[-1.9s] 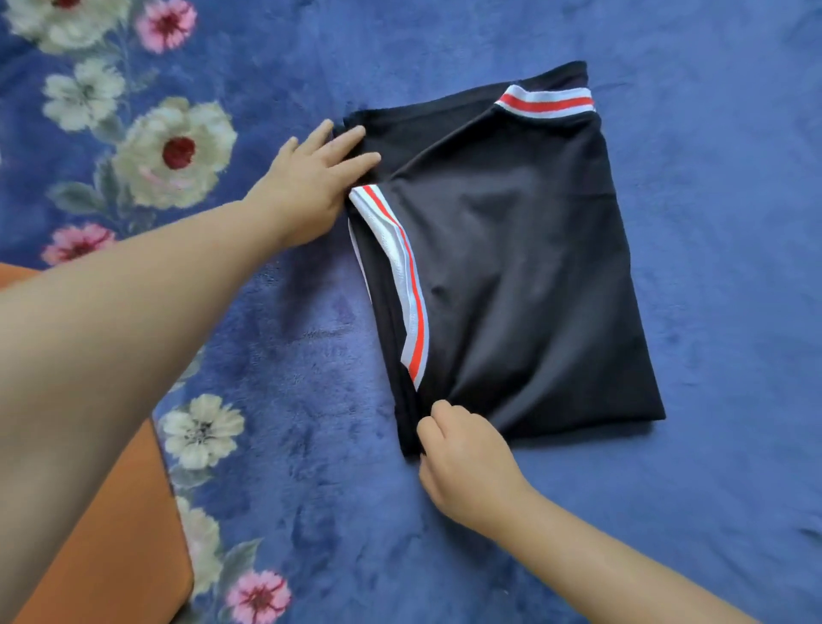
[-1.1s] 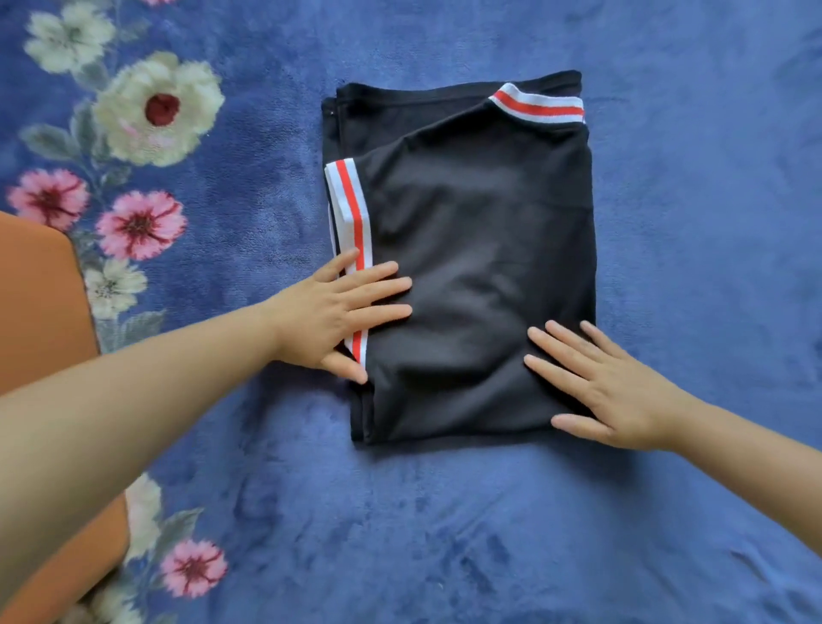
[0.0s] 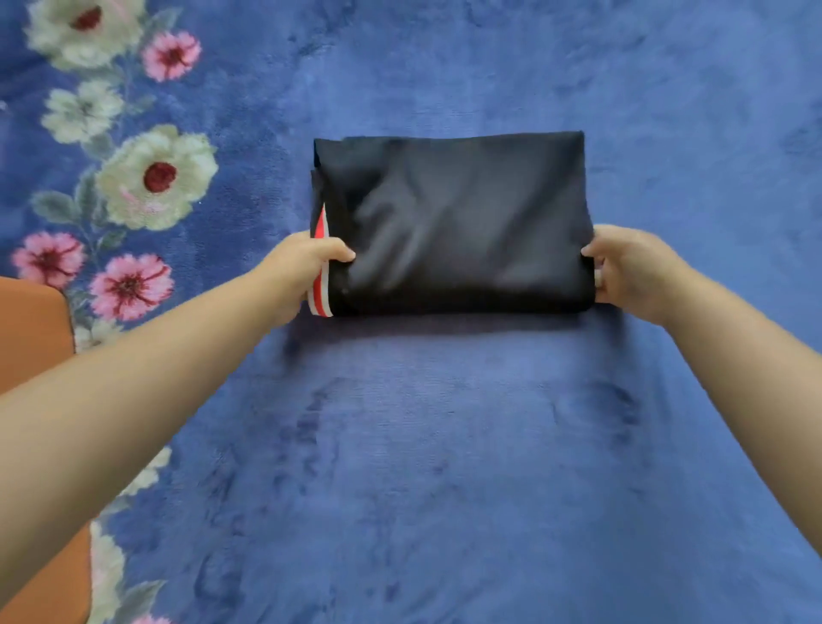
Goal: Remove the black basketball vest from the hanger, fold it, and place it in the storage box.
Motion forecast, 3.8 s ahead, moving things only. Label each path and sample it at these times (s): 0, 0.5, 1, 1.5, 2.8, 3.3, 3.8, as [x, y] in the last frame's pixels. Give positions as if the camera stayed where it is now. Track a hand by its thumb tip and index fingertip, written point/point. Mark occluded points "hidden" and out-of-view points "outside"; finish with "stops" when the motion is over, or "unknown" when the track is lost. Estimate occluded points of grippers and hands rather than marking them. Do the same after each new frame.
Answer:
black basketball vest with striped trim: [452, 223] [455, 221] [445, 225] [449, 227] hidden outside outside
left hand: [357, 253]/[362, 252] [330, 188]/[331, 227] [407, 192]/[386, 153] [365, 180]/[320, 198] outside outside outside
right hand: [583, 250]/[565, 244] [582, 229]/[576, 260] [481, 199]/[491, 152] [540, 188]/[551, 196] unknown

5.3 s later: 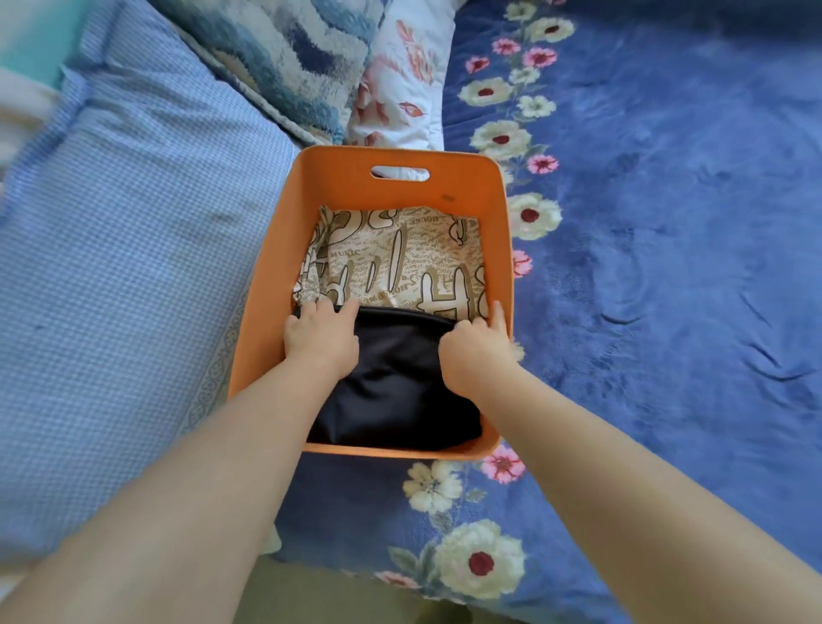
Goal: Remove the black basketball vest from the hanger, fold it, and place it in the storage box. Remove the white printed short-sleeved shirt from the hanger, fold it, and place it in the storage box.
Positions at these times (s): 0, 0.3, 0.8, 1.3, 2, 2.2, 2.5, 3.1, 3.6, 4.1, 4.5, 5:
black basketball vest with striped trim: [396, 380] [445, 398] hidden hidden hidden hidden hidden hidden hidden hidden hidden hidden
left hand: [353, 331]/[349, 294] [472, 270]/[473, 249] unknown
right hand: [457, 347]/[452, 348] [646, 307]/[619, 275] unknown

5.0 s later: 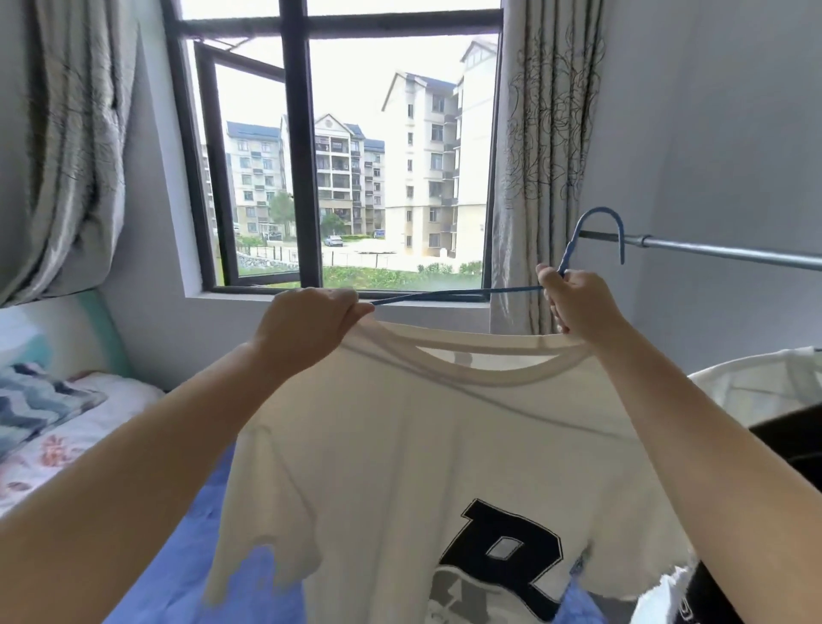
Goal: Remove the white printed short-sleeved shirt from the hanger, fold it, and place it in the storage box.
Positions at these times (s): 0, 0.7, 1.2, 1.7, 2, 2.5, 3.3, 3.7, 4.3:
white printed short-sleeved shirt: [443, 495] [424, 517] [344, 552] [313, 565] [288, 568] [344, 501] [354, 548] [247, 564] outside
blue wire hanger: [555, 289] [557, 326] [532, 347] [497, 582] outside stops
left hand: [370, 301]/[334, 326] [394, 283]/[401, 301] [319, 355]/[328, 369] [278, 410]/[277, 430] [274, 413]/[270, 433] [214, 340]/[225, 355] [216, 383]/[218, 390] [39, 427]/[31, 446] outside
right hand: [535, 266]/[550, 302] [589, 308]/[574, 318] [512, 331]/[506, 325] [463, 555]/[463, 537] [340, 573]/[339, 535] [384, 374]/[398, 376] [439, 387]/[436, 394] [300, 443]/[294, 459] [32, 601]/[126, 586]

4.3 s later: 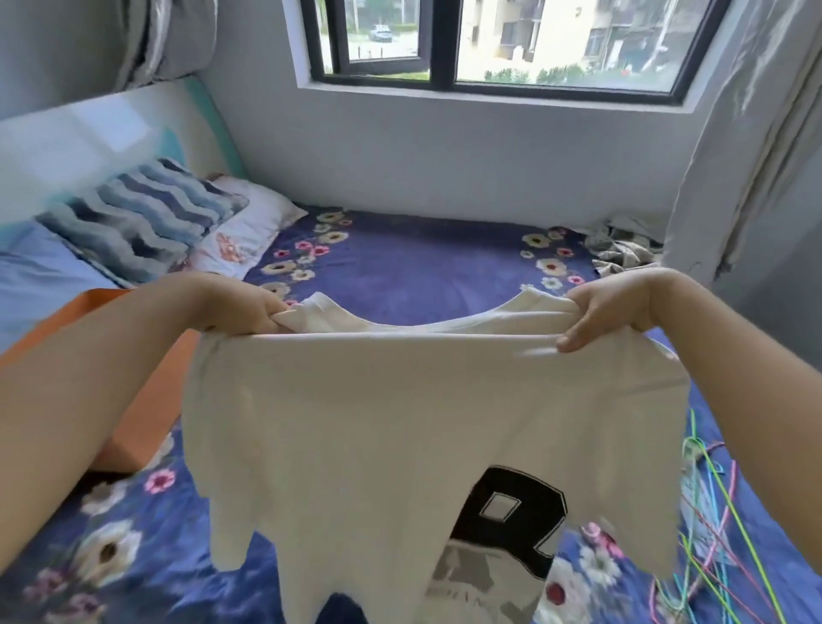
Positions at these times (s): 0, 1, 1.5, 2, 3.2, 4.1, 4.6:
white printed short-sleeved shirt: [424, 482] [377, 382] [383, 408] [384, 442] [396, 410] [393, 406] [389, 419]
left hand: [296, 346]/[297, 352] [330, 294]/[320, 296] [384, 341]/[378, 333] [389, 365]/[384, 354] [356, 328]/[362, 311] [434, 369]/[430, 351] [433, 370]/[431, 351]
right hand: [585, 361]/[557, 359] [470, 312]/[469, 311] [481, 340]/[492, 346] [520, 373]/[527, 369] [445, 335]/[451, 322] [502, 369]/[505, 379] [509, 382]/[511, 380]

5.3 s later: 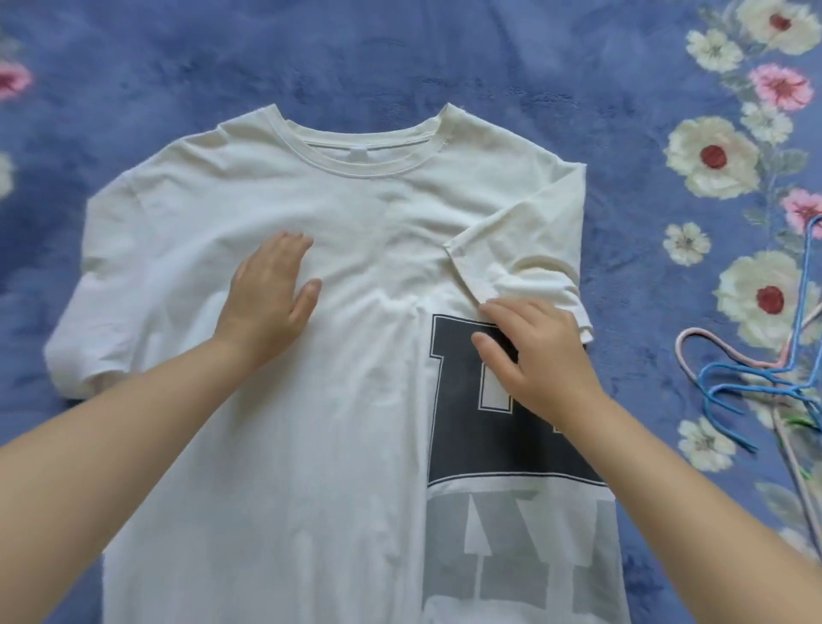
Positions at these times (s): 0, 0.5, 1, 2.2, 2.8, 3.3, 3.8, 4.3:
white printed short-sleeved shirt: [360, 392] [374, 390] [358, 406] [361, 378] [354, 392] [386, 414] [379, 438] [365, 471]
left hand: [319, 278]/[303, 245] [243, 333]/[238, 304] [436, 258]/[429, 234] [473, 248]/[482, 246] [460, 253]/[428, 223] [358, 607]/[342, 502] outside outside
right hand: [474, 330]/[482, 312] [499, 317]/[498, 286] [564, 340]/[577, 336] [543, 341]/[575, 355] [580, 347]/[608, 331] [581, 458]/[611, 427] outside outside

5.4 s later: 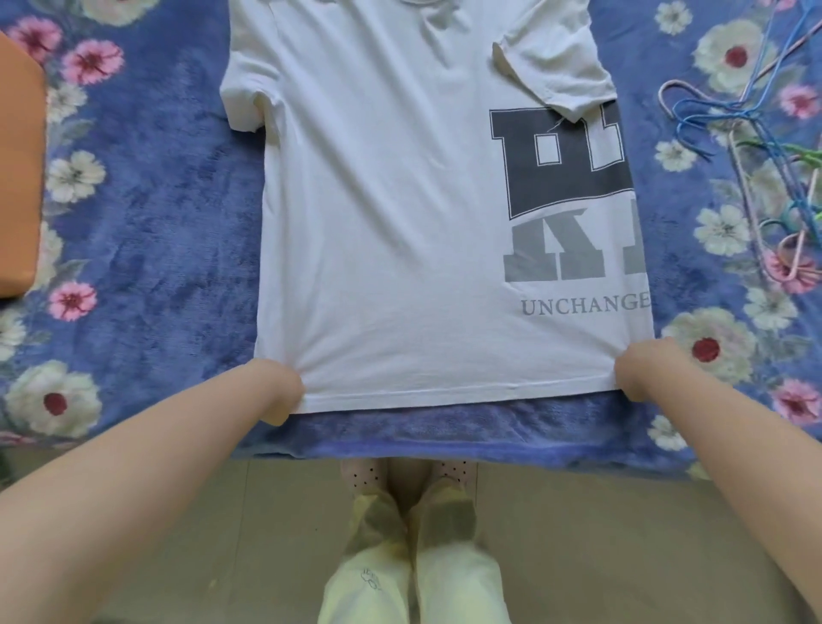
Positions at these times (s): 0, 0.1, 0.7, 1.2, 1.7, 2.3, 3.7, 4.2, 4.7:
white printed short-sleeved shirt: [443, 199] [444, 197] [444, 197] [438, 173] [461, 171] [430, 149] [458, 210] [439, 177] [450, 180]
left hand: [274, 402]/[279, 401] [295, 378]/[292, 381] [230, 132]/[238, 147] [244, 73]/[241, 58] [217, 93]/[230, 86] outside/[267, 39] [309, 134]/[294, 124] [258, 129]/[246, 136] [266, 152]/[276, 149]
right hand: [636, 380]/[624, 366] [610, 361]/[605, 356] [408, 179]/[395, 169] [387, 39]/[383, 23] outside [347, 12]/[358, 2] [357, 29]/[373, 16] outside outside

